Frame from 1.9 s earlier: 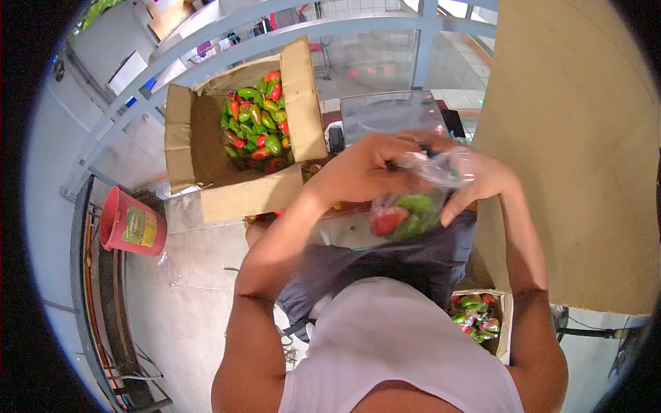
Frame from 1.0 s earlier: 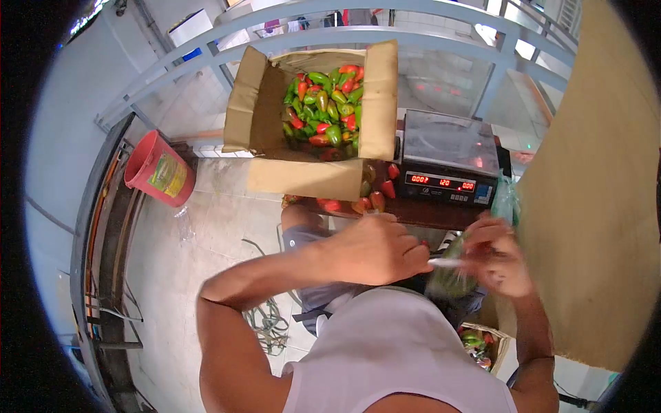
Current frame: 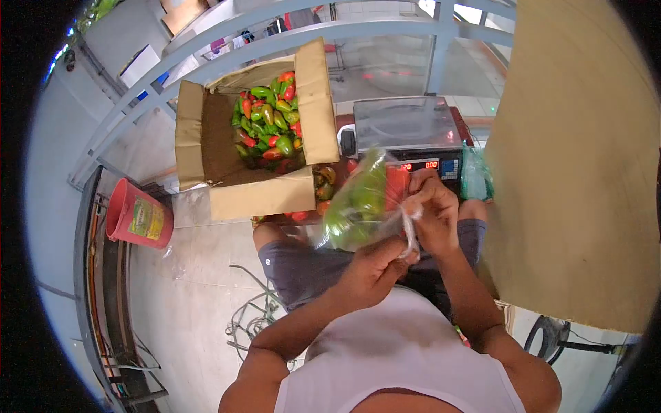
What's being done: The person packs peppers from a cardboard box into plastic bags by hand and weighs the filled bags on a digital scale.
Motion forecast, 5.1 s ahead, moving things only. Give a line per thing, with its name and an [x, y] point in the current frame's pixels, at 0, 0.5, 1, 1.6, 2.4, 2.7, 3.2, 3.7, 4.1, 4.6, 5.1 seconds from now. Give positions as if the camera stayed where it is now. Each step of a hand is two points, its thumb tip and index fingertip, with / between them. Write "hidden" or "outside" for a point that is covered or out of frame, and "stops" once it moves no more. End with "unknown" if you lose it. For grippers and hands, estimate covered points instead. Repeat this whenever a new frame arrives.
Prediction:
clear plastic bag of mostly green peppers: [364, 204] [425, 222] [386, 219] [396, 191] [412, 214] [438, 224] [479, 348] hidden hidden hidden hidden
clear plastic bag: hidden hidden hidden hidden hidden hidden hidden hidden [480, 165] [433, 185] [416, 180]
left hand: [406, 251]/[410, 235] [391, 234]/[403, 229] [367, 212]/[374, 224] [401, 213]/[398, 199] [409, 224]/[399, 203] [440, 222]/[431, 201] [480, 183]/[480, 181] [475, 174]/[472, 172] [480, 153]/[476, 152] [389, 201]/[389, 205] [395, 154]/[394, 138]
right hand: [405, 207]/[411, 209] [444, 202]/[419, 185] [393, 218]/[389, 206] [409, 205]/[403, 199] [418, 228]/[420, 224] [454, 228]/[462, 207] [473, 344]/[481, 334] [494, 270]/[498, 265] [477, 174]/[479, 162] [477, 155]/[473, 155] [430, 165]/[429, 159]

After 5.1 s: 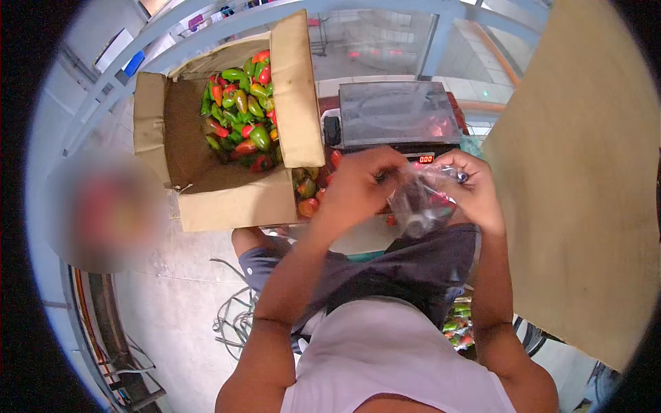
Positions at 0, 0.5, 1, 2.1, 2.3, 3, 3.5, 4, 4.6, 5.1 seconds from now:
clear plastic bag: [421, 199] [367, 212] [393, 228] [429, 192] [431, 196] [402, 197] [374, 204] [372, 194] [372, 225] [383, 215]
left hand: [398, 168]/[398, 148] [344, 246]/[340, 240] [408, 291]/[413, 269] [387, 197]/[390, 198] [386, 202]/[387, 204] [383, 218]/[383, 219] [366, 222]/[359, 224] [366, 214]/[355, 217] [350, 211]/[348, 211] [363, 213]/[356, 202]
right hand: [437, 179]/[436, 171] [391, 207]/[378, 203] [371, 207]/[369, 203] [469, 175]/[465, 172] [470, 174]/[465, 172] [443, 166]/[443, 159] [404, 202]/[400, 208] [381, 223]/[383, 214] [395, 225]/[393, 206] [409, 206]/[404, 192]

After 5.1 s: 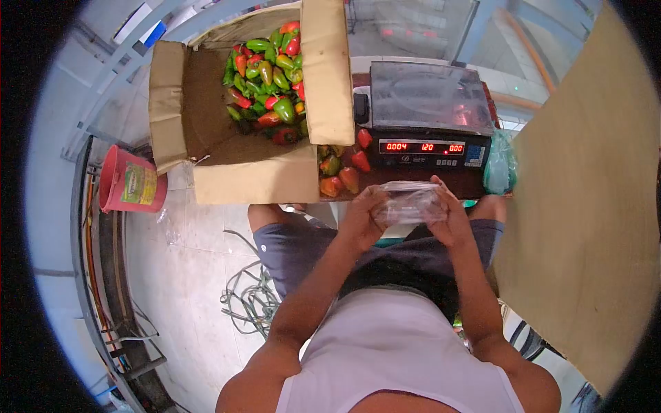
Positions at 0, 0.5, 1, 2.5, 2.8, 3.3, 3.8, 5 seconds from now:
clear plastic bag: [410, 203] [402, 201] [428, 189] [422, 177] [429, 176] [425, 169] [427, 160] [441, 82]
handful of red and green peppers: hidden hidden hidden [394, 182] [401, 181] [394, 181] [403, 164] [448, 104]
left hand: [389, 199]/[383, 186] [378, 188]/[375, 184] [290, 162]/[302, 138] [386, 185]/[398, 166] [394, 169]/[404, 164] [398, 180]/[396, 172] [414, 172]/[408, 152] [406, 52]/[404, 49]
right hand: [438, 197]/[434, 182] [428, 210]/[426, 196] [445, 202]/[445, 181] [409, 201]/[423, 163] [418, 201]/[426, 162] [445, 185]/[441, 160] [432, 182]/[428, 144] [476, 67]/[474, 48]

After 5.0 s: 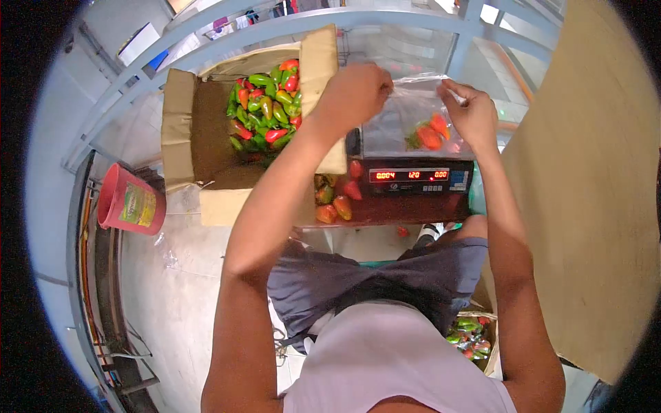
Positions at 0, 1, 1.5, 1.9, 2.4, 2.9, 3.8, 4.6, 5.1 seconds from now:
clear plastic bag: [418, 116] [410, 126] [422, 125] [411, 113] [411, 117] [411, 117] [420, 116] [421, 119] [433, 115]
handful of red and green peppers: [429, 134] [406, 126] [406, 126] [406, 126] [406, 126] [406, 126] [421, 135] [427, 138] [429, 132]
green pepper: hidden hidden [410, 120] [417, 108] [417, 108] [417, 108] [417, 116] [423, 126] [426, 119]
dark green pepper: hidden hidden hidden hidden hidden [267, 137] [263, 141] [274, 153] hidden
left hand: [387, 92]/[386, 89] [284, 141]/[275, 132] [406, 133]/[396, 113] [382, 120]/[384, 106] [272, 156]/[275, 145] [271, 146]/[271, 131] [272, 148]/[271, 135] [275, 162]/[279, 149] [413, 102]/[405, 96]
right hand: [449, 99]/[448, 82] [437, 135]/[433, 119] [434, 138]/[431, 112] [428, 122]/[428, 93] [457, 141]/[456, 122] [474, 150]/[474, 131] [431, 113]/[424, 80] [435, 105]/[432, 88] [471, 113]/[465, 99]

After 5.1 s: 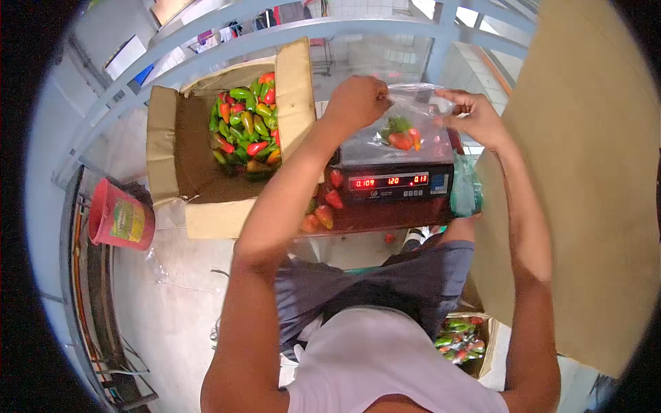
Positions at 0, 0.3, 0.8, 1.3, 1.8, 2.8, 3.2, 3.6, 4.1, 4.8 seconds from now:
clear plastic bag: [405, 121] [402, 172] [385, 309] [351, 315] [395, 341] [377, 281] [371, 307] [358, 257] [373, 255] [385, 273]
handful of red and green peppers: [402, 137] [397, 202] [366, 334] [378, 370] [403, 347] [383, 287] [374, 311] [357, 271] [367, 269] [383, 265]
left hand: [385, 109]/[378, 104] [364, 152]/[354, 133] [401, 308]/[414, 283] [305, 197]/[306, 207] [344, 339]/[332, 331] [338, 269]/[340, 265] [347, 280]/[349, 273] [363, 247]/[362, 244] [376, 251]/[372, 240] [380, 275]/[374, 237]
right hand: [444, 116]/[437, 102] [453, 149]/[454, 145] [391, 326]/[347, 286] [357, 353]/[355, 363] [390, 352]/[378, 337] [375, 257]/[376, 254] [361, 291]/[343, 232] [366, 242]/[367, 233] [384, 244]/[379, 241] [402, 295]/[405, 288]

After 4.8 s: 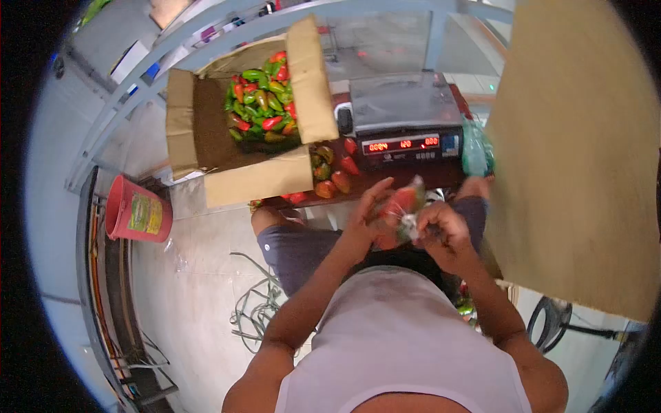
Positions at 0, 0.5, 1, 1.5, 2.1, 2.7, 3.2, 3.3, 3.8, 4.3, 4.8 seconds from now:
clear plastic bag: [401, 212] [487, 309] hidden hidden hidden hidden hidden hidden hidden hidden hidden
handful of red and green peppers: [399, 206] [486, 316] hidden hidden hidden hidden hidden hidden hidden hidden hidden
clear plastic bag: hidden hidden hidden hidden [491, 153] [418, 155] [386, 199] [386, 204] [395, 198] [407, 202] [393, 199]
left hand: [396, 216]/[389, 183] [419, 229]/[421, 214] [380, 219]/[380, 211] [449, 177]/[451, 171] [476, 165]/[473, 151] [390, 126]/[393, 128] [309, 213]/[312, 218] [306, 212]/[309, 215] [317, 212]/[318, 213] [331, 218]/[333, 219] [334, 227]/[336, 227]
right hand: [419, 234]/[421, 226] [496, 300]/[489, 291] [492, 255]/[494, 251] [473, 160]/[476, 156] [511, 151]/[505, 154] [457, 197]/[455, 191] [475, 170]/[466, 170] [478, 168]/[465, 170] [492, 164]/[475, 167] [502, 168]/[487, 170] [469, 171]/[480, 159]

